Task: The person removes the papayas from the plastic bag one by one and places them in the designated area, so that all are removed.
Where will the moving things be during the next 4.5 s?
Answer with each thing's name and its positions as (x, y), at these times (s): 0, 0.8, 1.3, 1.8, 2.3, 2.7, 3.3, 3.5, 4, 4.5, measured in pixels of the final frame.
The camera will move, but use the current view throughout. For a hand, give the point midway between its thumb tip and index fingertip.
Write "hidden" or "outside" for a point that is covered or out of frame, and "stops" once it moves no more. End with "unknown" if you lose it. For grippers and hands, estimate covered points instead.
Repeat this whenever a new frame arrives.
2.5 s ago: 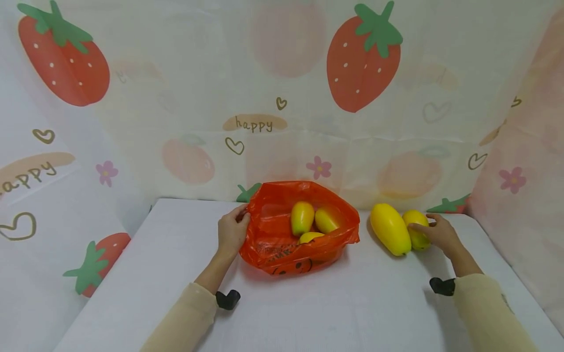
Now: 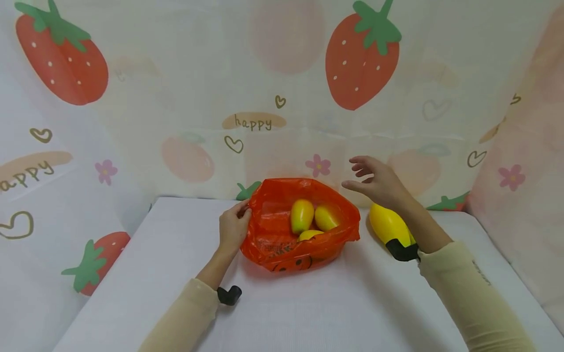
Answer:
yellow papaya: (311, 237) (311, 237) (311, 237) (311, 237) (307, 241) (308, 244) (308, 244) (307, 240) (309, 228) (314, 219)
right hand: (339, 174) (309, 191) (302, 206) (303, 223) (304, 234) (304, 236) (304, 238) (303, 234) (303, 222) (305, 212)

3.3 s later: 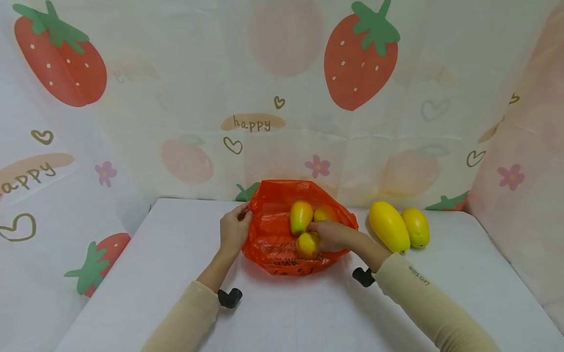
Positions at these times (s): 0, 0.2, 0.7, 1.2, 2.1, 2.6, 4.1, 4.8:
yellow papaya: (308, 244) (307, 241) (309, 228) (313, 219) (326, 200) (348, 190) (416, 189) (433, 195)
right hand: (304, 239) (302, 235) (302, 222) (304, 213) (318, 192) (340, 183) (404, 179) (420, 186)

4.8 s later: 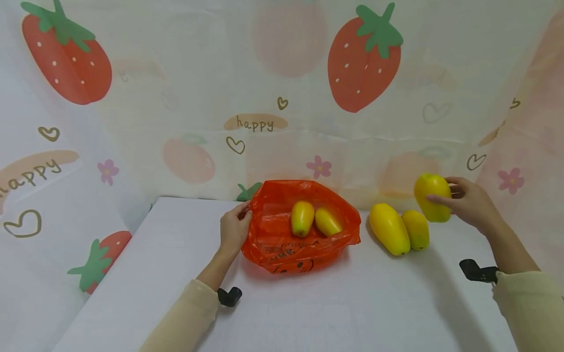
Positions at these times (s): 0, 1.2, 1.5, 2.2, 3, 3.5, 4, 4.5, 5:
yellow papaya: (434, 198) (450, 219) (451, 224) (447, 236) stops
right hand: (421, 188) (436, 210) (440, 213) (438, 224) (437, 226) (440, 224) (432, 201) (414, 184) (396, 173)

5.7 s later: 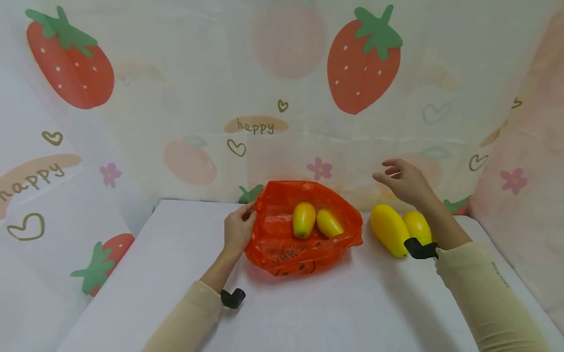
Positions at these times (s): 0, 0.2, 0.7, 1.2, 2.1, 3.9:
right hand: (367, 169) (353, 170) (325, 177) (306, 187) (297, 200) (291, 217)

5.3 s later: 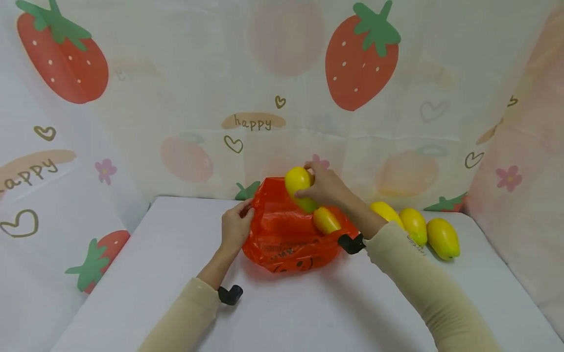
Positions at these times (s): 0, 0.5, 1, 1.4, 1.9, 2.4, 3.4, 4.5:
yellow papaya with green tip: (301, 189) (320, 183) (336, 186) (349, 188) (364, 196) (380, 210) (404, 252) (410, 274)
right hand: (295, 181) (313, 176) (329, 177) (341, 179) (354, 187) (369, 199) (391, 240) (392, 258)

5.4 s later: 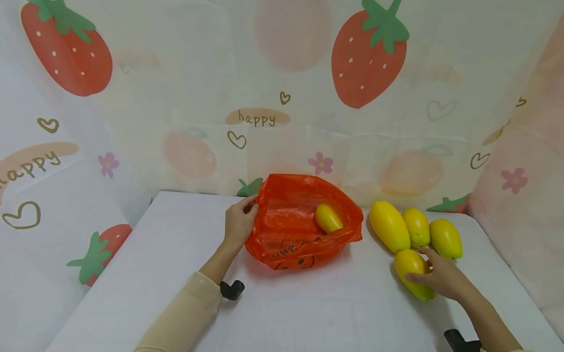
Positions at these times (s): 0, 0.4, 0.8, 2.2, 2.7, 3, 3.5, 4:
right hand: (398, 256) (406, 250) (416, 232) (378, 177) (351, 177) (341, 181) (324, 186) (314, 194)

